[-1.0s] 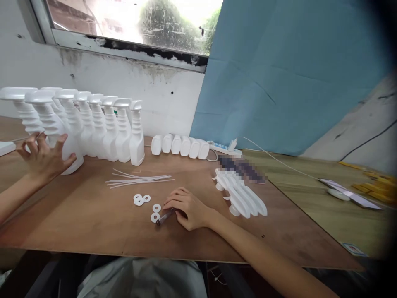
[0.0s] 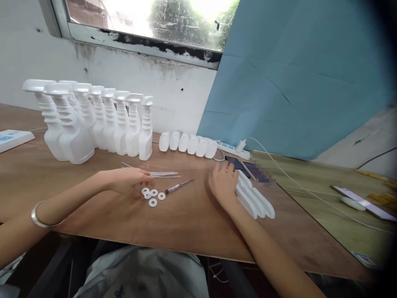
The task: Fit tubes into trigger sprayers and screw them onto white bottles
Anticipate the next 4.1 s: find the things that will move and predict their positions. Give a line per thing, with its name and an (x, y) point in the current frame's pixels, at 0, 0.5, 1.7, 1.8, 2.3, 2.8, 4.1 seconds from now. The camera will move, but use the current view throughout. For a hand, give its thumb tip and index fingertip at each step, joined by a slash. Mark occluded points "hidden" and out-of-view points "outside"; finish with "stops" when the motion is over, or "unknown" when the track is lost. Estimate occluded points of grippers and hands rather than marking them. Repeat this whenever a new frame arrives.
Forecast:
white ring washer: (146, 191) (147, 191) (160, 184) (159, 185) hidden hidden hidden
left hand: (140, 195)/(149, 191) (145, 197)/(146, 190) (159, 184)/(154, 184) (159, 185)/(155, 182) (159, 200)/(162, 195) (161, 202)/(161, 200) (129, 184)/(123, 180)
right hand: (215, 173)/(215, 168) (206, 175)/(203, 176) (169, 196)/(167, 192) (169, 197)/(167, 192) (170, 201)/(168, 191) (167, 200)/(163, 196) (166, 197)/(166, 185)

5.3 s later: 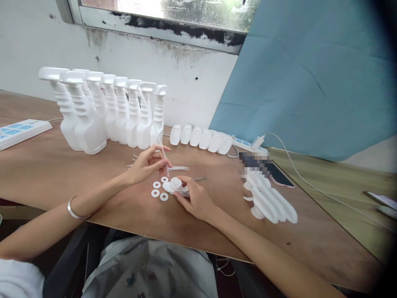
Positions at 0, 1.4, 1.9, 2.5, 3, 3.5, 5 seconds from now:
white trigger sprayer: (176, 187) (176, 188) (176, 188) (176, 187) (176, 186) (204, 169) (238, 162)
thin white dip tube: (163, 151) (164, 152) (142, 146) (166, 144) (164, 156) (199, 146) (209, 135)
white plastic bottle: (175, 135) (175, 135) (175, 135) (175, 135) (175, 135) (178, 133) (134, 108)
left hand: (167, 161)/(169, 154) (177, 177)/(177, 177) (177, 181)/(179, 180) (180, 179)/(178, 179) (178, 182)/(175, 182) (180, 138)/(184, 126) (99, 98)/(104, 85)
right hand: (178, 193)/(177, 180) (178, 194)/(177, 180) (178, 193)/(177, 182) (176, 194)/(178, 181) (176, 193)/(177, 184) (204, 169)/(206, 163) (244, 159)/(242, 158)

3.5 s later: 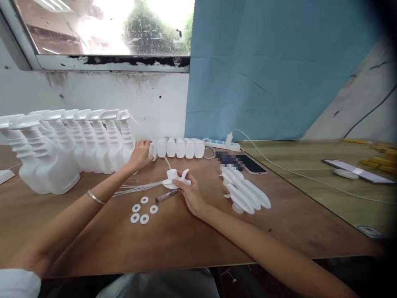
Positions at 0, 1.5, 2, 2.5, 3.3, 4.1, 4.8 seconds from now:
white trigger sprayer: (176, 180) (208, 165) (197, 169) (185, 175) (184, 179) (180, 181) (180, 182)
thin white dip tube: (166, 160) (177, 146) hidden hidden hidden hidden hidden
white plastic bottle: (152, 150) (100, 137) (121, 157) (139, 173) stops
left hand: (152, 155)/(153, 143) (53, 138)/(59, 125) unknown
right hand: (174, 180)/(177, 173) (211, 160)/(211, 160) unknown

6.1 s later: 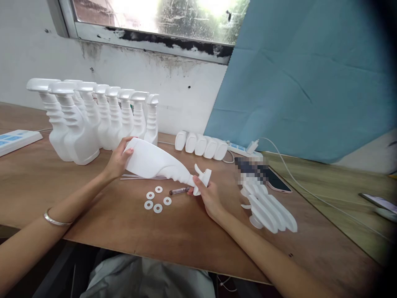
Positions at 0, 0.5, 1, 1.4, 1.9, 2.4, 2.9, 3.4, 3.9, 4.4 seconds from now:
white trigger sprayer: (202, 180) (204, 179) (204, 183) (201, 183) (84, 92) (67, 94) (71, 92) stops
white plastic bottle: (156, 162) (158, 161) (146, 169) (143, 173) (98, 149) (85, 146) (88, 138) stops
white trigger sprayer: hidden hidden hidden hidden (256, 189) (256, 189) (256, 189) (256, 189) (251, 189) (195, 175)
left hand: (132, 148)/(136, 139) (136, 149)/(134, 134) (192, 179)/(194, 173) (170, 182)/(185, 173) (110, 155)/(95, 134) (101, 149)/(64, 118) (98, 142)/(69, 118) (113, 143)/(104, 125) (149, 206)/(149, 190) (155, 199)/(155, 193)
right hand: (195, 177)/(192, 188) (197, 175)/(194, 186) (194, 179)/(190, 187) (192, 180)/(188, 186) (199, 176)/(184, 180) (193, 179)/(184, 182) (189, 182)/(185, 183) (209, 177)/(207, 168) (232, 177)/(228, 169) (201, 181)/(197, 166)

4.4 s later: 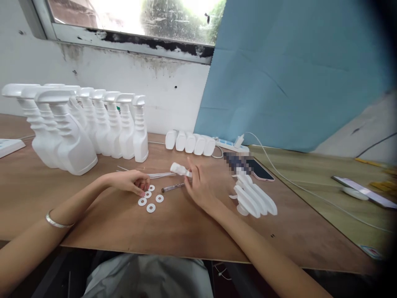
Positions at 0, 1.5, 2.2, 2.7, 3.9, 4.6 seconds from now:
white trigger sprayer: (181, 171) (168, 183) (162, 190) (161, 188) (163, 191) (160, 189)
white ring washer: (147, 195) (148, 193) (157, 185) (158, 184) hidden hidden
left hand: (145, 197)/(146, 192) (156, 195)/(161, 189) (160, 183)/(158, 182) (163, 193)/(165, 183) (163, 194)/(161, 190) (163, 193)/(160, 188)
right hand: (189, 177)/(185, 163) (175, 186)/(176, 184) (170, 193)/(169, 190) (170, 192)/(168, 185) (166, 196)/(165, 190) (167, 193)/(163, 189)

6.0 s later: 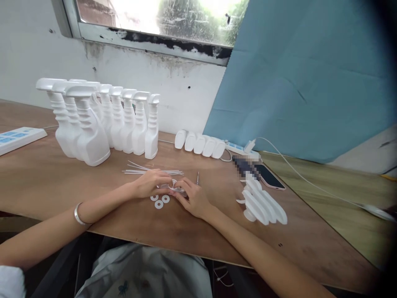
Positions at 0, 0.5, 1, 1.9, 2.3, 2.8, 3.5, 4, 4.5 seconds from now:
thin white dip tube: hidden hidden hidden (164, 167) (169, 152) (187, 157) (204, 148) (200, 149) (202, 146)
right hand: (175, 194)/(173, 190) (176, 194)/(178, 180) (189, 175)/(182, 168) (196, 171)/(193, 174) (183, 188)/(179, 190) (185, 179)/(184, 181) (183, 179)/(182, 183) stops

